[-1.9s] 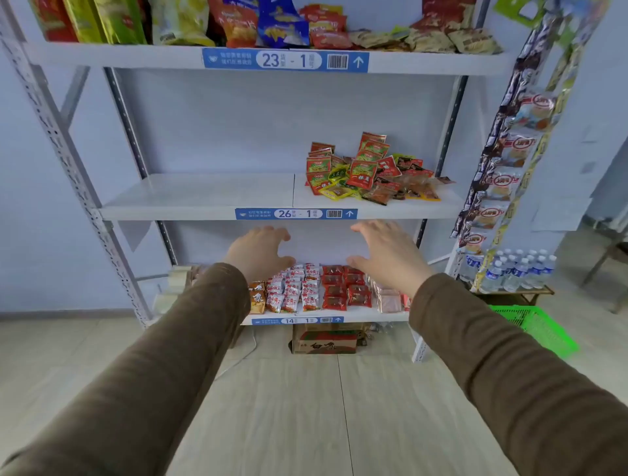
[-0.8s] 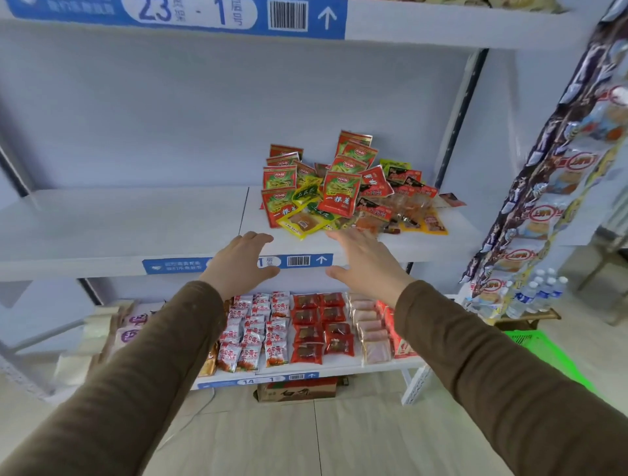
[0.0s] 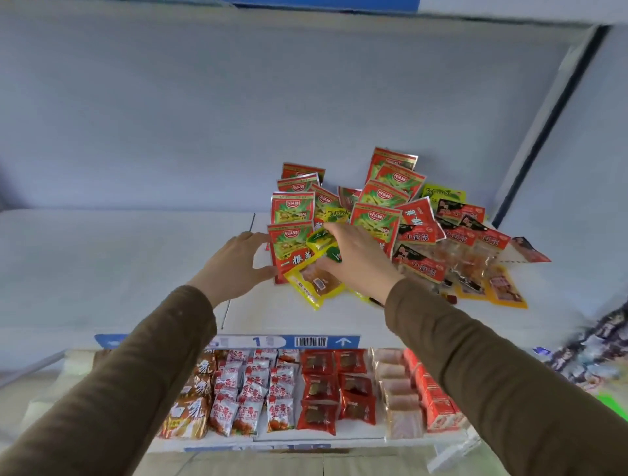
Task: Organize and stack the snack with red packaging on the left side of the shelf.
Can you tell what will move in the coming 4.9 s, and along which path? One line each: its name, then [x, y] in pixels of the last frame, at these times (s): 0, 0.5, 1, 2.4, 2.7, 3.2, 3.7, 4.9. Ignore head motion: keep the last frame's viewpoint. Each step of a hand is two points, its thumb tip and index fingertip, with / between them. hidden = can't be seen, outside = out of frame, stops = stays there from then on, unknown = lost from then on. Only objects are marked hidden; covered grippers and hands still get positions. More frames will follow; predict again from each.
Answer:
bunch of red snack packets: [293, 224] [293, 224] [295, 217] [236, 194] [237, 209] [232, 222] [247, 214] [278, 206]
pair of red snack packets: [329, 206] [329, 206] [329, 206] [329, 206] [297, 208] [298, 206] [285, 185] hidden
left hand: [278, 265]/[270, 235] [286, 238]/[266, 205] [299, 230]/[270, 201] [240, 185]/[246, 192] [237, 200]/[241, 206] [232, 211]/[232, 217] [245, 197]/[246, 205] [276, 196]/[278, 200]
right hand: [316, 257]/[327, 220] [304, 220]/[329, 185] [300, 232]/[324, 177] [289, 152]/[294, 159] [293, 200]/[315, 196] [291, 200]/[301, 196] [284, 175]/[278, 187] [328, 191]/[340, 189]

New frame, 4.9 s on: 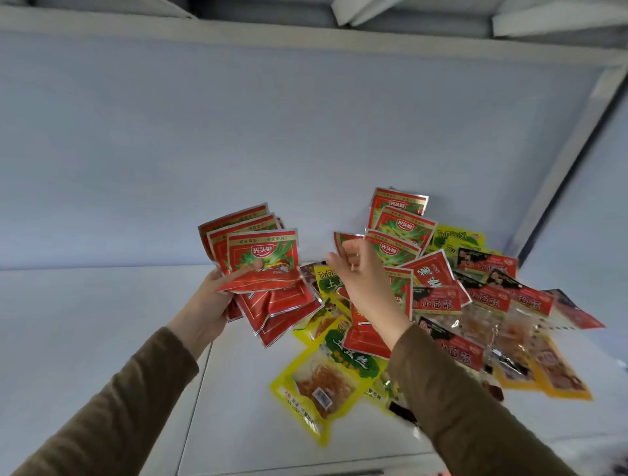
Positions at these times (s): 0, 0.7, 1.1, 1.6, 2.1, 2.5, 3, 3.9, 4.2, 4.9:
bunch of red snack packets: [260, 272] [261, 281] [249, 276] [200, 291] [34, 316] outside outside outside outside outside
single red snack packet: [381, 309] [377, 311] [298, 258] [178, 299] outside outside hidden hidden hidden hidden
left hand: [256, 263]/[260, 262] [260, 276]/[260, 268] [251, 272]/[247, 264] [178, 275]/[183, 273] outside outside outside outside outside outside
right hand: [327, 252]/[339, 245] [375, 282]/[426, 230] [314, 236]/[339, 206] [218, 263]/[210, 266] outside outside outside outside outside outside

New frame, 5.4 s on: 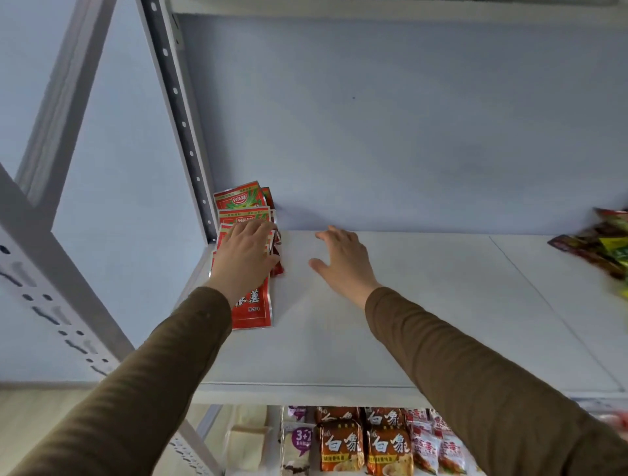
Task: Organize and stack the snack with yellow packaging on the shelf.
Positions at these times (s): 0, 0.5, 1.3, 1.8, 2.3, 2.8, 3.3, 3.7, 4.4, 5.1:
bunch of yellow snack packets: [616, 260] [616, 260] [616, 260] [616, 260] outside outside outside outside outside outside
left hand: [280, 253]/[271, 222] [431, 275]/[425, 243] [614, 300]/[598, 267] outside outside/[608, 260] outside/[615, 269] outside outside outside outside
right hand: [311, 258]/[321, 233] [468, 284]/[470, 253] outside outside outside outside outside outside outside outside

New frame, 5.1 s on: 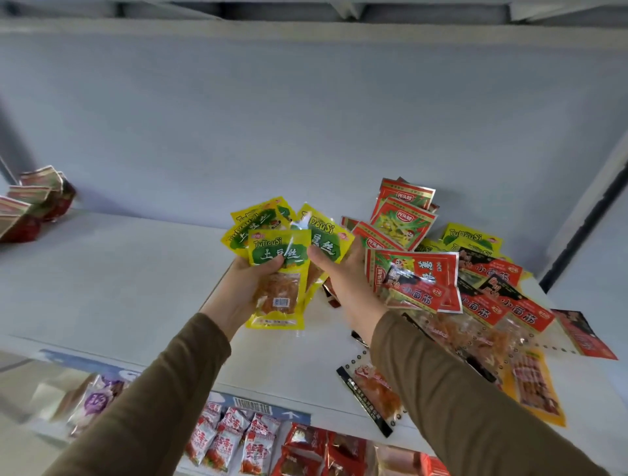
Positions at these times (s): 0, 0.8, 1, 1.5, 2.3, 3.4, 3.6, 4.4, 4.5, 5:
bunch of yellow snack packets: [283, 263] [315, 258] [318, 258] [320, 257] [386, 250] [362, 235] [366, 244] [220, 257] [182, 260] [98, 248]
single yellow snack packet: [471, 240] [471, 240] [471, 240] [471, 240] [472, 242] [417, 217] [381, 248] hidden hidden hidden
left hand: [285, 263]/[283, 253] [278, 234]/[303, 250] [311, 231]/[323, 244] [336, 271]/[343, 264] [410, 265]/[404, 259] [383, 237]/[387, 238] [353, 216]/[382, 233] [214, 263]/[229, 256] [168, 265]/[187, 258] [83, 254]/[97, 250]
right hand: [311, 244]/[355, 229] [325, 246]/[328, 248] [327, 247]/[334, 249] [343, 238]/[350, 235] [472, 251]/[487, 262] [418, 200]/[409, 193] [386, 213]/[390, 202] [231, 244]/[263, 210] [185, 247]/[237, 219] [91, 239]/[100, 250]

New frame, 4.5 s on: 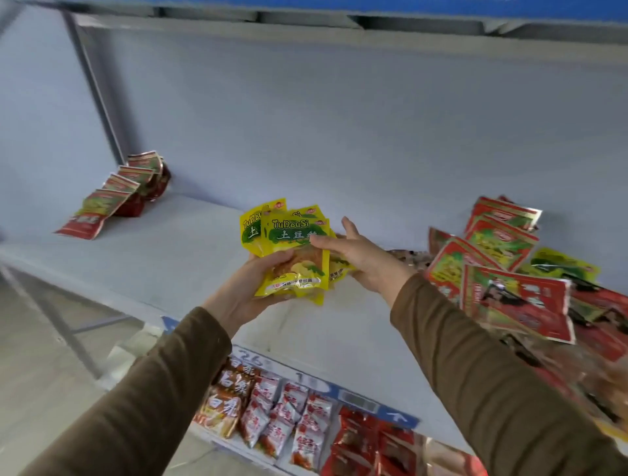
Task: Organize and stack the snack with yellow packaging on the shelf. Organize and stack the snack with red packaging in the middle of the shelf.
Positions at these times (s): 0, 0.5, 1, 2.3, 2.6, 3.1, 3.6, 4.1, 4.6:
bunch of yellow snack packets: [291, 251] [212, 231] [188, 208] [165, 213] [159, 218] [161, 212] stops
left hand: [294, 256]/[298, 250] [205, 235]/[215, 233] [164, 212]/[173, 205] [162, 204]/[151, 182] [157, 204]/[151, 181] [151, 205]/[159, 184] [211, 225]/[221, 200] [300, 258]/[309, 229] [370, 272]/[375, 241]
right hand: [307, 240]/[342, 219] [215, 222]/[214, 233] [183, 204]/[194, 207] [157, 196]/[187, 188] [152, 191]/[184, 190] [173, 210]/[193, 194] [225, 232]/[245, 210] [329, 268]/[346, 239] [398, 278]/[414, 250]

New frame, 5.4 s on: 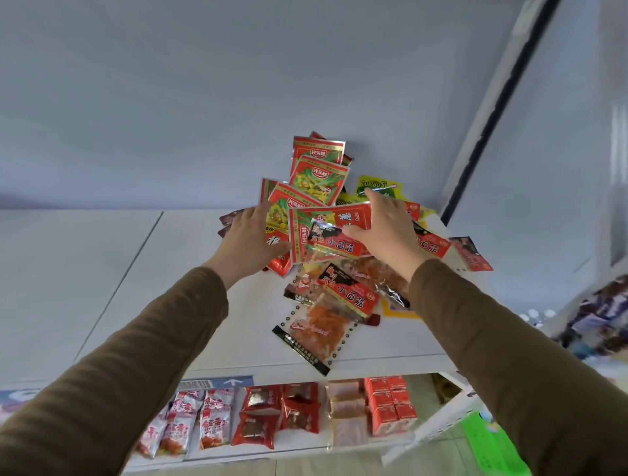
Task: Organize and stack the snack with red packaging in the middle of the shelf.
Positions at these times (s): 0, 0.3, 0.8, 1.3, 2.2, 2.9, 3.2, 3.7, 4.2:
second bunch of red snack packets: [309, 199] [310, 202] [308, 196] [304, 196] [297, 191] [270, 159] [263, 183] [248, 194] [234, 198]
single red snack packet: [339, 152] [339, 152] [339, 152] [339, 152] [339, 152] [339, 152] [339, 152] [321, 171] [334, 146]
left hand: [292, 242]/[272, 202] [312, 237]/[275, 195] [304, 215]/[276, 191] [300, 212]/[292, 212] [295, 168]/[287, 172] [293, 152]/[280, 152] [274, 178]/[272, 185] [256, 187]/[259, 197] [244, 190]/[241, 199]
right hand: [342, 225]/[368, 188] [339, 236]/[368, 191] [324, 223]/[326, 175] [315, 221]/[308, 176] [305, 188]/[330, 177] [285, 140]/[293, 136] [307, 150]/[299, 154] [312, 179]/[335, 178] [345, 152]/[349, 147]

